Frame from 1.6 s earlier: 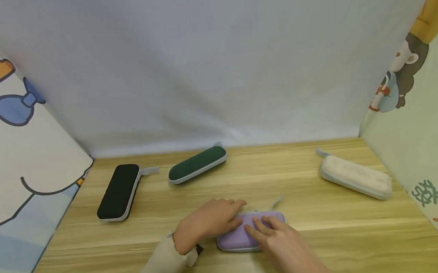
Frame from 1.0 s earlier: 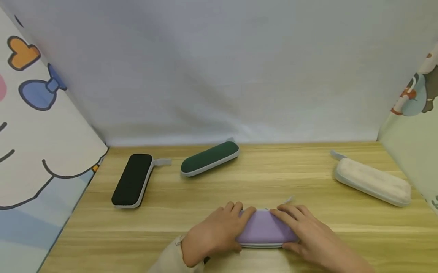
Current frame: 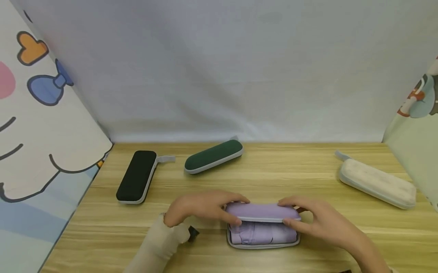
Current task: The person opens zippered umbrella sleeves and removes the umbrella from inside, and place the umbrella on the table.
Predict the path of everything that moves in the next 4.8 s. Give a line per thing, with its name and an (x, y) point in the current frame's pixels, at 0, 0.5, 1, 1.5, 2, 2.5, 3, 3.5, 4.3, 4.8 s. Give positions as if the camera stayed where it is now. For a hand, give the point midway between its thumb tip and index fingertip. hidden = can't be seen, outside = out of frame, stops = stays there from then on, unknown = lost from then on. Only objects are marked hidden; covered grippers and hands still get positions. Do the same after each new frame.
lavender zippered umbrella case: (264, 221) (263, 211) (261, 209) (261, 209) (263, 208) (262, 207) (262, 208) (263, 207) (276, 223) (270, 214)
lavender folded umbrella: (264, 234) (264, 234) (264, 234) (264, 234) (268, 229) (269, 228) (270, 227) (273, 227) (279, 201) (276, 158)
left hand: (242, 208) (239, 190) (236, 177) (235, 175) (264, 215) (267, 223) (270, 223) (271, 222) (271, 199) (271, 156)
right hand: (274, 208) (273, 187) (276, 178) (280, 180) (281, 181) (281, 181) (281, 180) (282, 180) (286, 182) (289, 184)

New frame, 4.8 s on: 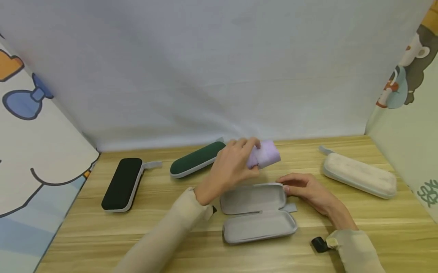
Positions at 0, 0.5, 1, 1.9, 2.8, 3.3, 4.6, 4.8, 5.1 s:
lavender zippered umbrella case: (257, 212) (253, 209) (252, 202) (254, 198) (263, 173) (264, 169) stops
lavender folded umbrella: (255, 157) (263, 150) (259, 149) (252, 144) stops
dark green zippered umbrella case: (198, 159) (198, 159) (198, 159) (200, 160) (196, 168) (197, 188) (219, 234) (221, 237) (226, 242)
left hand: (253, 156) (261, 149) (258, 149) (220, 147) (200, 165) (199, 183) (225, 229) (227, 231) (232, 235)
right hand: (275, 182) (274, 183) (275, 181) (275, 175) (283, 154) (283, 149) (288, 165) (274, 196) (257, 216)

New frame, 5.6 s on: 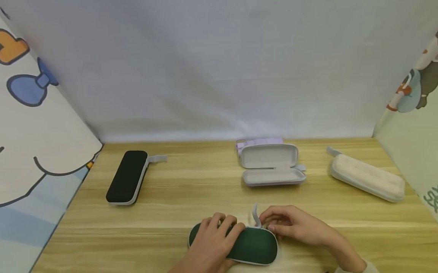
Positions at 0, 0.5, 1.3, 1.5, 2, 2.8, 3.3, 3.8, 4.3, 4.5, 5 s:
dark green zippered umbrella case: (234, 243) (235, 245) (230, 236) (230, 235) (229, 233) (229, 231) (223, 222) (224, 225) stops
left hand: (240, 237) (241, 241) (239, 231) (237, 229) (237, 225) (235, 222) (230, 213) (231, 217) (230, 216) (226, 216) (224, 217)
right hand: (260, 219) (260, 223) (264, 220) (265, 221) (268, 227) (268, 232) (264, 225) (256, 217) (260, 219) (261, 219) (260, 226)

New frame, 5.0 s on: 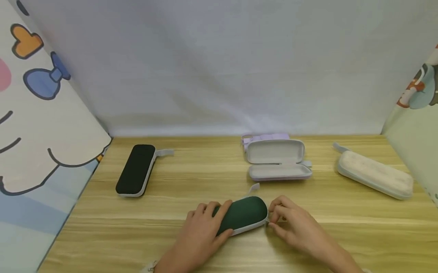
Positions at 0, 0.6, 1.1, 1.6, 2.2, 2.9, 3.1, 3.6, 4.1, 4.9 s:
dark green zippered umbrella case: (230, 218) (235, 218) (240, 217) (242, 222) (244, 231) (248, 233) (245, 232) (242, 225) (240, 220) (236, 213)
left hand: (229, 211) (237, 208) (241, 207) (241, 208) (244, 225) (244, 223) (241, 221) (237, 218) (235, 215) (235, 208)
right hand: (265, 220) (262, 223) (259, 225) (256, 228) (262, 230) (266, 238) (265, 239) (267, 238) (269, 236) (270, 232)

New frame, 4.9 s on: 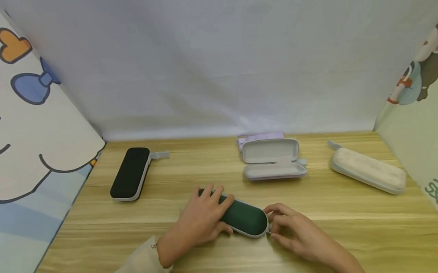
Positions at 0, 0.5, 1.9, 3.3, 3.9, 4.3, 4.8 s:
dark green zippered umbrella case: (232, 213) (233, 213) (236, 213) (239, 212) (239, 210) (240, 210) (247, 218)
right hand: (266, 232) (264, 229) (261, 219) (240, 228) (241, 216) (251, 200) (250, 195)

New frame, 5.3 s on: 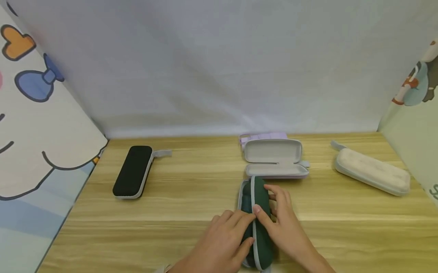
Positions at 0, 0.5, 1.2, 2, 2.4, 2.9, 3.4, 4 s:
dark green zippered umbrella case: (257, 223) (262, 223) (263, 225) (259, 229) (258, 231) (258, 234) (261, 233) (257, 237)
dark green folded umbrella: (247, 216) (247, 216) (249, 223) (244, 233) (243, 240) (246, 243) (247, 239) (218, 164)
left hand: (251, 223) (255, 234) (252, 229) (249, 246) (253, 253) (263, 258) (263, 245) (229, 167)
right hand: (254, 190) (261, 190) (262, 187) (256, 190) (252, 193) (250, 197) stops

